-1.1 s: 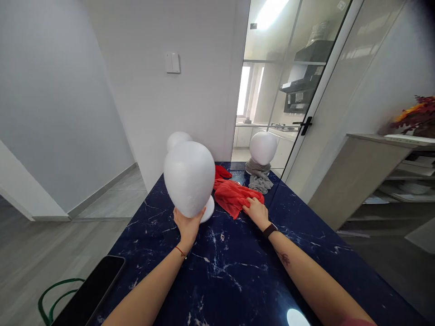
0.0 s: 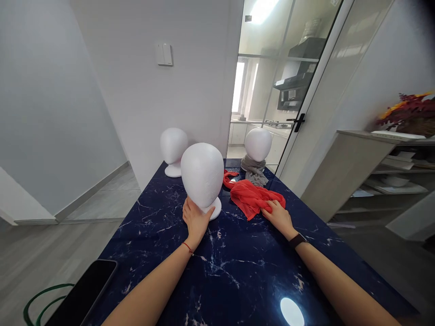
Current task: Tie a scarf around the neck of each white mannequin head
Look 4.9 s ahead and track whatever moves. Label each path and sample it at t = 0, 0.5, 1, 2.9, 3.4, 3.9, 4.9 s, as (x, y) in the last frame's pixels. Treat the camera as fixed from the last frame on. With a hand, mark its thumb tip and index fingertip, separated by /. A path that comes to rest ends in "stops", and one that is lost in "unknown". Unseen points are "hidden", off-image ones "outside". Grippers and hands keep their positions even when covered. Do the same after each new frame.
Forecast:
coral red scarf: (254, 197) (253, 197) (242, 205) (248, 262) (268, 223) (248, 247) (241, 228)
left hand: (212, 207)/(190, 196) (208, 210)/(191, 196) (242, 254)/(251, 233) (245, 318)/(259, 321) (237, 250)/(243, 234) (254, 266)/(250, 236) (232, 243)/(238, 237)
right hand: (262, 207)/(264, 203) (263, 209)/(263, 204) (255, 214)/(252, 215) unknown

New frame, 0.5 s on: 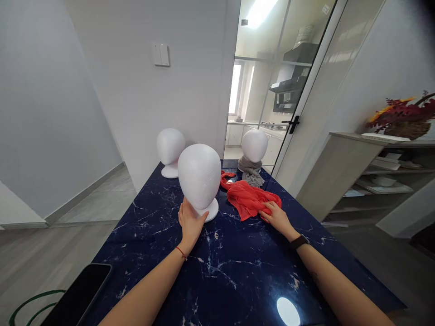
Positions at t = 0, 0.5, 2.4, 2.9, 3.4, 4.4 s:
coral red scarf: (250, 198) (239, 207) (245, 263) (264, 224) (246, 248) (238, 230)
left hand: (205, 212)/(188, 198) (239, 255)/(248, 235) (243, 320)/(257, 323) (234, 251)/(240, 235) (251, 268)/(248, 237) (230, 244)/(235, 239)
right hand: (260, 211)/(260, 206) (252, 215)/(249, 216) unknown

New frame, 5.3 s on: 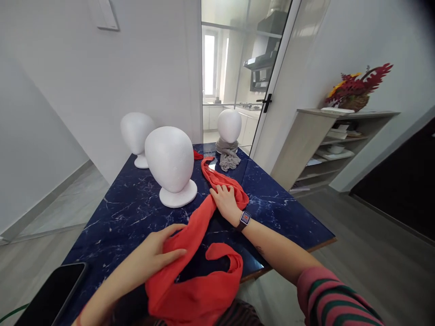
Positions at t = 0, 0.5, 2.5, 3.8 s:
coral red scarf: (197, 226) (161, 182) (164, 139) (189, 208)
left hand: (185, 247)/(189, 225) (80, 190)/(85, 177) (53, 166)/(51, 168) (174, 199)/(183, 194)
right hand: (216, 195)/(212, 190) (246, 167)/(241, 164) (229, 134)/(225, 133) (183, 219)/(183, 211)

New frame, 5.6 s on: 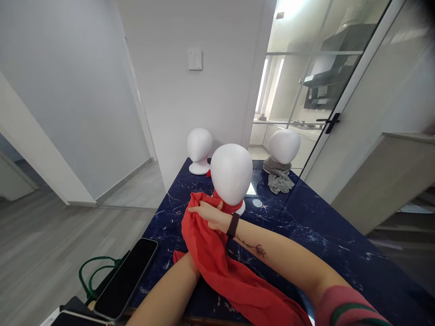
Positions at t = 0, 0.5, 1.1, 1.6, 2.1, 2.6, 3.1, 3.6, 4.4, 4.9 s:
coral red scarf: (209, 246) (204, 220) (199, 192) (221, 209) (229, 211) (232, 215) (233, 207) (231, 228) (239, 225) (233, 227)

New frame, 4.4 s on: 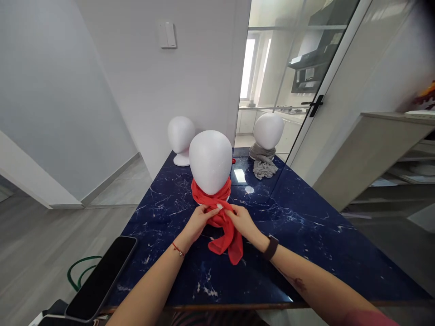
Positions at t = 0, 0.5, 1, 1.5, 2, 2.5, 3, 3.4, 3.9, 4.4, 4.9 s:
coral red scarf: (219, 214) (212, 217) (214, 215) (214, 208) (213, 208) (213, 207) (215, 204) (213, 202) (213, 203) (208, 200) (212, 204)
left hand: (219, 209)/(220, 208) (208, 202)/(215, 205) (208, 206)/(213, 206) (209, 207)/(206, 205) (208, 203)/(212, 210) (208, 207)/(213, 204) (211, 209)/(217, 205) (222, 227)/(234, 220) (211, 212)/(205, 209) (194, 214)/(195, 212) (214, 210)/(212, 221)
right hand: (224, 210)/(221, 213) (221, 219)/(222, 219) (222, 215)/(220, 217) (216, 205)/(217, 204) (219, 207)/(217, 203) (219, 206)/(217, 203) (221, 204)/(221, 201) (225, 210)/(230, 200) (224, 199)/(219, 200) (230, 186)/(226, 186) (228, 195)/(223, 193)

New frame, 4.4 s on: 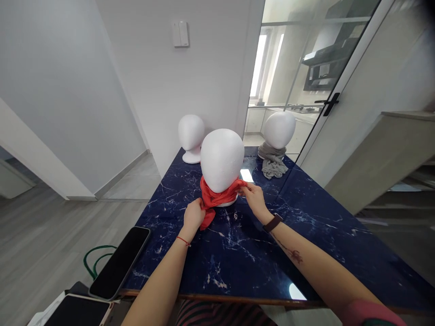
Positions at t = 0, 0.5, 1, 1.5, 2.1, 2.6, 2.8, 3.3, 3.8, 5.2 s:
coral red scarf: (217, 197) (222, 200) (221, 200) (226, 205) (230, 211) (233, 210) (231, 211) (230, 210) stops
left hand: (204, 209)/(205, 207) (224, 206)/(221, 216) (216, 209)/(215, 216) (225, 206)/(225, 214) (220, 202)/(220, 206) (223, 206)/(231, 196) (224, 204)/(231, 192) (221, 199)/(227, 196) (213, 200)/(219, 192) (212, 193)/(209, 190)
right hand: (240, 183)/(236, 183) (239, 191)/(234, 190) (254, 173)/(253, 176) (233, 218)/(230, 219) (249, 223)/(236, 214) (234, 199)/(233, 200) (235, 198)/(232, 196) (229, 202)/(228, 194) (234, 198)/(231, 196) (244, 182)/(242, 180)

